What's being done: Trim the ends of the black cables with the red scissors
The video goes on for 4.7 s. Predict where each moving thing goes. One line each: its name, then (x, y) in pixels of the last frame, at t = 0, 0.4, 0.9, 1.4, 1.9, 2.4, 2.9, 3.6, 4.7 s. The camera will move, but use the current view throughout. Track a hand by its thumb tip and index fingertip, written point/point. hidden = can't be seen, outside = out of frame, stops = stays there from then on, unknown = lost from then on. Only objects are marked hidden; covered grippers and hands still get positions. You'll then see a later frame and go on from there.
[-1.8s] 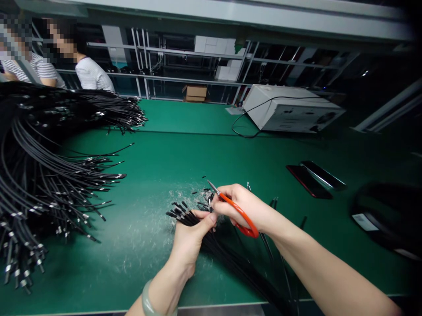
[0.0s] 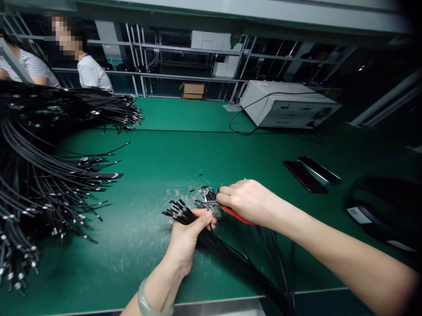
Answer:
red scissors: (228, 210) (230, 207) (227, 209) (226, 213) (231, 205) (294, 202) (208, 206) (216, 195) (220, 211)
left hand: (211, 212)/(212, 214) (212, 212)/(212, 211) (213, 214)/(208, 212) (212, 212)/(208, 212) (212, 212)/(207, 211) (204, 208)/(208, 205) (207, 207)/(206, 198) (204, 207)/(206, 209) (207, 208)/(208, 212)
right hand: (222, 201)/(227, 205) (208, 200)/(210, 208) (210, 200)/(213, 208) (221, 202)/(224, 204) (216, 196)/(216, 197) (300, 195)/(298, 200) (194, 196)/(198, 198) (198, 184)/(200, 192) (206, 198)/(210, 204)

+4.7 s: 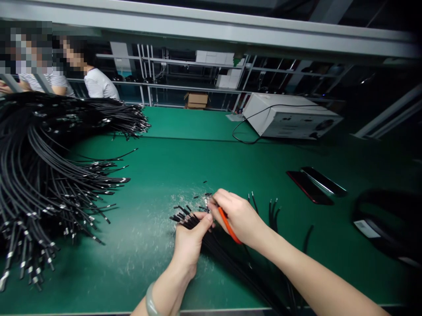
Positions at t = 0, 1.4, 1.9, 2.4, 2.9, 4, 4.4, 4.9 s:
red scissors: (224, 218) (226, 220) (226, 219) (228, 209) (231, 208) (225, 215) (231, 218) (225, 219)
right hand: (211, 204)/(214, 210) (222, 209)/(224, 213) (223, 208)/(224, 212) (208, 203)/(209, 209) (210, 201)/(210, 207) (209, 205)/(211, 209) (219, 207)/(224, 209) (221, 207)/(223, 211)

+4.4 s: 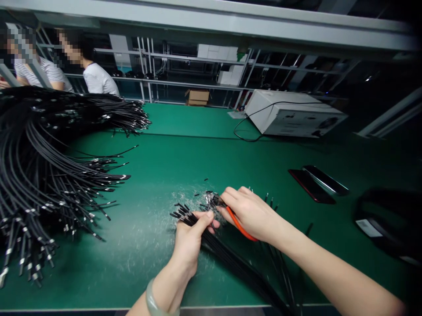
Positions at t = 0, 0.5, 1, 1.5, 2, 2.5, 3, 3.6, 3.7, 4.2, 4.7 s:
red scissors: (232, 216) (227, 217) (227, 216) (232, 215) (254, 195) (266, 205) (228, 220) (230, 215) (236, 215) (235, 218) (320, 224)
left hand: (212, 211)/(215, 219) (213, 213)/(215, 219) (213, 213)/(214, 220) (214, 213)/(215, 218) (213, 212)/(214, 218) (214, 214)/(215, 219) (214, 214)/(217, 222) (215, 214)/(217, 218) (214, 214)/(217, 215) (219, 217)/(221, 218) (214, 214)/(214, 210)
right hand: (220, 205)/(225, 207) (222, 205)/(224, 209) (223, 205)/(225, 208) (221, 206)/(228, 208) (241, 180)/(233, 189) (242, 201)/(244, 201) (226, 208)/(228, 208) (228, 205)/(232, 210) (224, 207)/(234, 208) (220, 203)/(217, 197) (328, 217)/(319, 217)

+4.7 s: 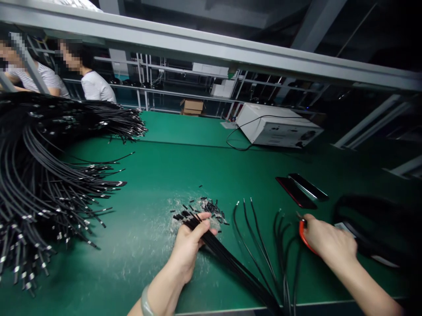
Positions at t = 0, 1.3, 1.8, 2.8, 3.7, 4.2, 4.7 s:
red scissors: (303, 228) (221, 207) (220, 219) (220, 220) (225, 210) (227, 207) (230, 210)
right hand: (309, 221)/(302, 221) (201, 202)/(204, 196) (211, 211)/(206, 206) (218, 211)/(221, 214) (206, 209)/(208, 213) (209, 200)/(204, 205) (210, 210)/(211, 213)

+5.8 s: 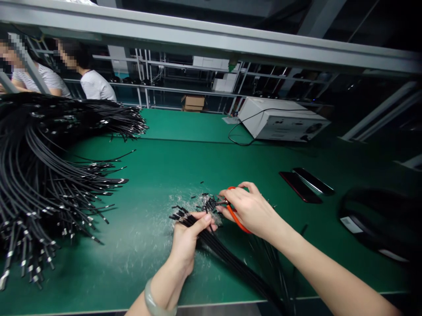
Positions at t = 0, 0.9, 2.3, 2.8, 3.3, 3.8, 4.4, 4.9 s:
red scissors: (231, 212) (225, 215) (237, 206) (213, 201) (220, 200) (221, 205) (213, 214) (222, 218)
right hand: (221, 206)/(221, 200) (222, 204)/(227, 209) (224, 197)/(224, 190) (198, 193)/(197, 184) (202, 194)/(204, 191) (205, 196)/(207, 193) (206, 204)/(204, 195) (210, 210)/(201, 203)

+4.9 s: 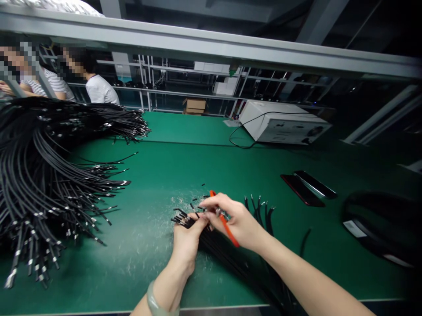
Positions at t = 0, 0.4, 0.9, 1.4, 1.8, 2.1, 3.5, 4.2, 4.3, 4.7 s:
red scissors: (224, 220) (224, 219) (223, 217) (224, 218) (225, 209) (228, 210) (230, 208) (226, 213) (219, 217) (227, 217)
right hand: (211, 212)/(203, 205) (214, 219)/(218, 210) (219, 210)/(223, 212) (224, 207)/(225, 211) (207, 204)/(205, 209) (209, 207)/(210, 214) (210, 202)/(211, 207) (210, 210)/(216, 216) (211, 211)/(218, 217) (220, 210)/(223, 208)

